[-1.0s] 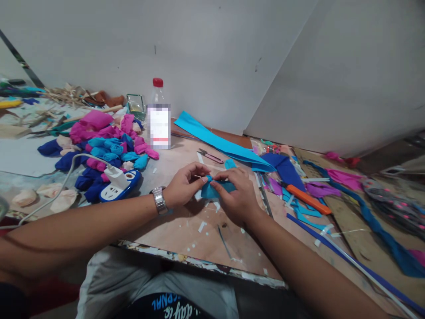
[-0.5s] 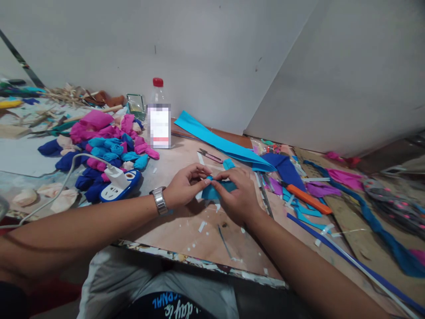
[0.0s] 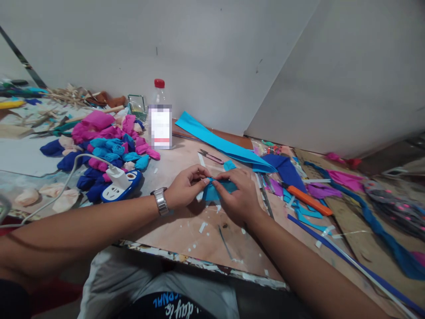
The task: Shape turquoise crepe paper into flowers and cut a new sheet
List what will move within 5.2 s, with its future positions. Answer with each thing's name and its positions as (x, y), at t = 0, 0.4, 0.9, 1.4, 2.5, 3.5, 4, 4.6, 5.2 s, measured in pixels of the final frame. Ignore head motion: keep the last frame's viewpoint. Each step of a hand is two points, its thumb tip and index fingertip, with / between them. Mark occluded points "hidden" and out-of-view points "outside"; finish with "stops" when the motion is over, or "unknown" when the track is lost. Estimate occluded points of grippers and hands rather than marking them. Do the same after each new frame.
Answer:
left hand: (213, 180)/(209, 178) (214, 183)/(212, 177) (213, 181)/(215, 171) (212, 179)/(212, 175) (214, 180)/(213, 180) (214, 182)/(218, 178) (211, 180)/(219, 175) (216, 180)/(211, 179) (214, 178)/(211, 179)

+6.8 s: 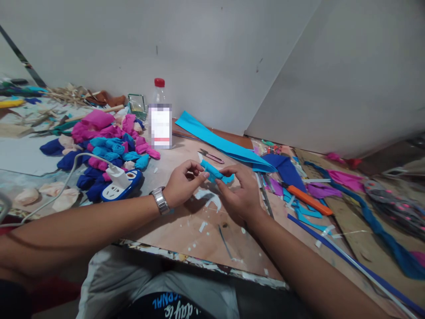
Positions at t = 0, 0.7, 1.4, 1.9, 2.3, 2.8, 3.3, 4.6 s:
small turquoise crepe paper piece: (216, 174) (214, 176) (211, 180) (216, 177) (216, 178) (218, 178) (219, 179) (211, 189)
left hand: (210, 173)/(202, 173) (205, 172)/(201, 176) (203, 174)/(201, 177) (201, 171)/(199, 173) (204, 182)/(204, 181) (208, 179)/(204, 183) (212, 178)/(201, 186) (211, 181)/(211, 178)
right hand: (217, 179)/(221, 174) (217, 181)/(220, 174) (216, 184)/(214, 178) (222, 176)/(221, 168) (224, 175)/(221, 169) (223, 175)/(221, 169) (224, 174)/(222, 169) (214, 184)/(210, 177)

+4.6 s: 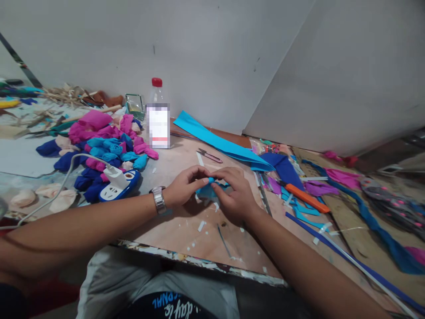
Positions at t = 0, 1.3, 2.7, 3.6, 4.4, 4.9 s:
right hand: (213, 184)/(208, 177) (213, 181)/(215, 181) stops

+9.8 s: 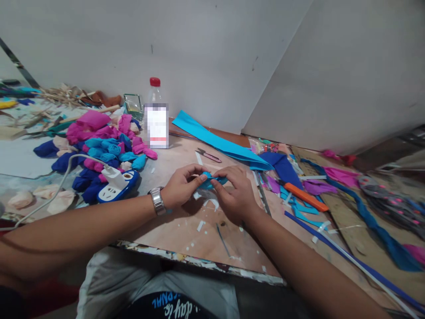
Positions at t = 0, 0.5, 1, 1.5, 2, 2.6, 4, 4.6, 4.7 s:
right hand: (212, 181)/(213, 179) (212, 181)/(214, 179) (211, 181)/(213, 180) (212, 183)/(204, 175) (223, 175)/(220, 170) (223, 174)/(221, 171) (209, 184)/(206, 178) (209, 182)/(213, 180) (209, 182)/(212, 180)

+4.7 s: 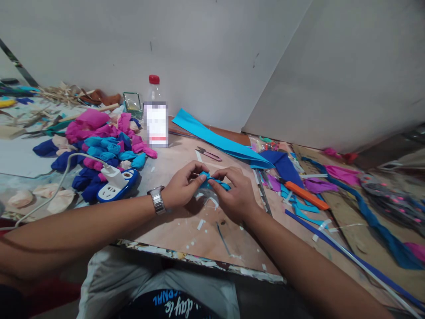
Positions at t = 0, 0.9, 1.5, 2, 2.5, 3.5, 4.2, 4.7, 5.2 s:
right hand: (209, 181)/(213, 179) (210, 180)/(212, 179) (210, 181)/(212, 181) (210, 180)/(213, 180) (210, 180)/(213, 179) (210, 180)/(212, 180) (215, 178)/(215, 170) (218, 176)/(220, 168) (221, 174)/(222, 167)

